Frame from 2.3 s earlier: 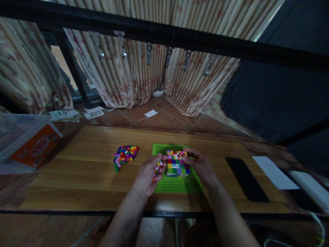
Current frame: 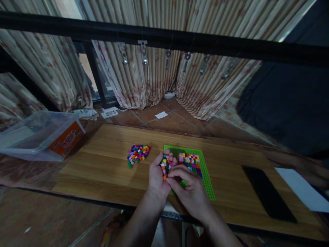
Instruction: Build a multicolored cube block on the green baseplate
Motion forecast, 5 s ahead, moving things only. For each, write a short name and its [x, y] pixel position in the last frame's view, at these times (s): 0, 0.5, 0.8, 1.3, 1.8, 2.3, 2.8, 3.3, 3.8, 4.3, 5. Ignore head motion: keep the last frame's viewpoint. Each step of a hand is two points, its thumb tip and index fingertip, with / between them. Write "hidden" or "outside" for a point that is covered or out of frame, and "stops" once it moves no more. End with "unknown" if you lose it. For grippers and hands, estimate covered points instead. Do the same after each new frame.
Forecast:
small orange brick: [178, 170] [189, 164] [199, 161] [197, 161] [197, 160] [198, 160] [197, 158] hidden hidden hidden hidden
right hand: [170, 179]/[168, 182] [192, 167]/[189, 166] [202, 163]/[199, 163] [200, 163]/[197, 163] [199, 162]/[197, 161] [197, 160]/[198, 157] [197, 160]/[197, 156] [202, 158]/[202, 154] [166, 181]/[164, 177] [167, 179]/[163, 179] [167, 180]/[164, 181]

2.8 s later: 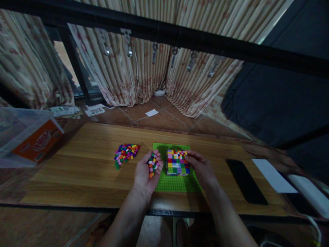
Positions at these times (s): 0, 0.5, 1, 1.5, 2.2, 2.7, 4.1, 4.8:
small red-orange brick: [151, 175] [151, 175] [152, 176] [152, 175] [153, 176] [151, 178] [186, 157] hidden
right hand: [185, 156]/[185, 153] [190, 154]/[190, 151] [155, 180]/[152, 177] [156, 178]/[151, 178] [156, 179]/[153, 180] [154, 178]/[146, 177] [185, 157]/[186, 153] [192, 155]/[191, 152]

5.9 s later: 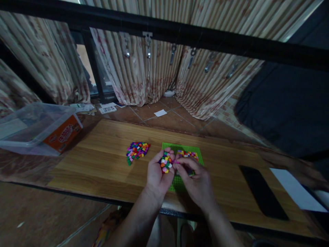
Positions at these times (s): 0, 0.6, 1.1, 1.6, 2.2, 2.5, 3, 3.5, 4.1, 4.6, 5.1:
small magenta brick: [174, 163] [187, 159] [179, 160] [179, 157] hidden hidden hidden [180, 157] [173, 161] [189, 160] [181, 159]
right hand: [178, 165]/[175, 164] [189, 162]/[184, 155] [182, 159]/[178, 160] [181, 158]/[179, 160] [181, 158]/[177, 160] [181, 159]/[177, 161] [186, 157]/[183, 157] [183, 158]/[180, 159] [176, 163]/[173, 162] [190, 161]/[189, 159] [185, 160]/[180, 160]

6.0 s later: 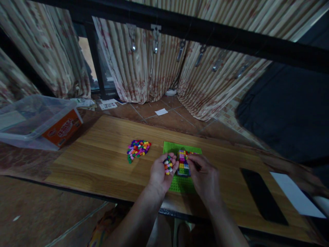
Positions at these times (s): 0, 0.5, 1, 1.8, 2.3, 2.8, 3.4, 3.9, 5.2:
handful of small multicolored bricks: [169, 165] [170, 166] [170, 165] [171, 170] [171, 173] [173, 171] [165, 165] [166, 165] [174, 171]
small dark green brick: hidden hidden hidden [174, 159] [179, 156] [188, 158] [185, 159] hidden hidden
small pink brick: hidden hidden hidden hidden hidden [180, 161] [171, 155] [172, 156] [182, 159]
left hand: [169, 155]/[171, 155] [170, 156]/[172, 156] [169, 155]/[172, 155] [173, 157]/[175, 157] [177, 158]/[178, 162] [183, 160]/[180, 165] [172, 154]/[172, 158] [173, 155]/[173, 158] [184, 161]/[183, 164]
right hand: [190, 160]/[185, 158] [186, 156]/[186, 156] [189, 156]/[188, 156] [179, 160]/[175, 157] [181, 158]/[179, 155] [189, 159]/[187, 157] [187, 160]/[186, 158] stops

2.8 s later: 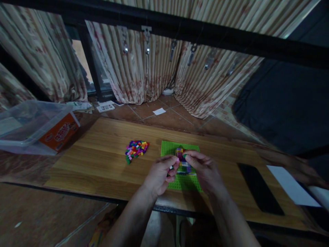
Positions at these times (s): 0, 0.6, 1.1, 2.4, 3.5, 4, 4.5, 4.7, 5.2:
handful of small multicolored bricks: [170, 169] [163, 163] [164, 164] [172, 169] [169, 167] [163, 163] [162, 162] [164, 161] [164, 161]
small pink brick: [177, 159] [169, 154] [169, 154] [180, 157] [185, 158] hidden hidden hidden hidden
small white brick: hidden hidden hidden hidden hidden hidden [166, 166] [168, 165] [178, 163]
left hand: [180, 158]/[177, 163] [169, 153]/[170, 157] [170, 154]/[170, 157] [181, 159]/[181, 162] [175, 157]/[177, 157] [164, 152]/[168, 150] [160, 150]/[164, 149] stops
right hand: [186, 157]/[184, 155] [185, 158]/[183, 156] [185, 158]/[184, 159] [185, 159]/[182, 157] [186, 157]/[185, 158] [190, 158]/[189, 156] [169, 169]/[167, 165] [168, 168]/[166, 166] [177, 166]/[174, 162]

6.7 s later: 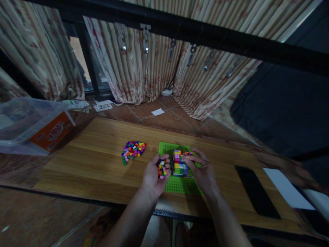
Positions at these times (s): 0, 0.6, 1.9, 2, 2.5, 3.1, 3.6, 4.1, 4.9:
handful of small multicolored bricks: [163, 169] [163, 169] [163, 170] [166, 169] [167, 170] [164, 166] [164, 166] [165, 167] [170, 170]
left hand: [160, 155]/[167, 157] [160, 155]/[167, 156] [164, 156]/[169, 160] [168, 155]/[171, 162] [174, 158]/[172, 164] [170, 157]/[170, 161] [170, 157]/[169, 161] [171, 157]/[170, 161] [178, 157]/[176, 164]
right hand: [185, 159]/[183, 159] [184, 159]/[183, 153] [178, 164]/[174, 160] [176, 163]/[172, 160] [181, 162]/[178, 159] [191, 162]/[190, 160] [189, 161]/[189, 160] [187, 161]/[188, 158] [178, 165]/[176, 159]

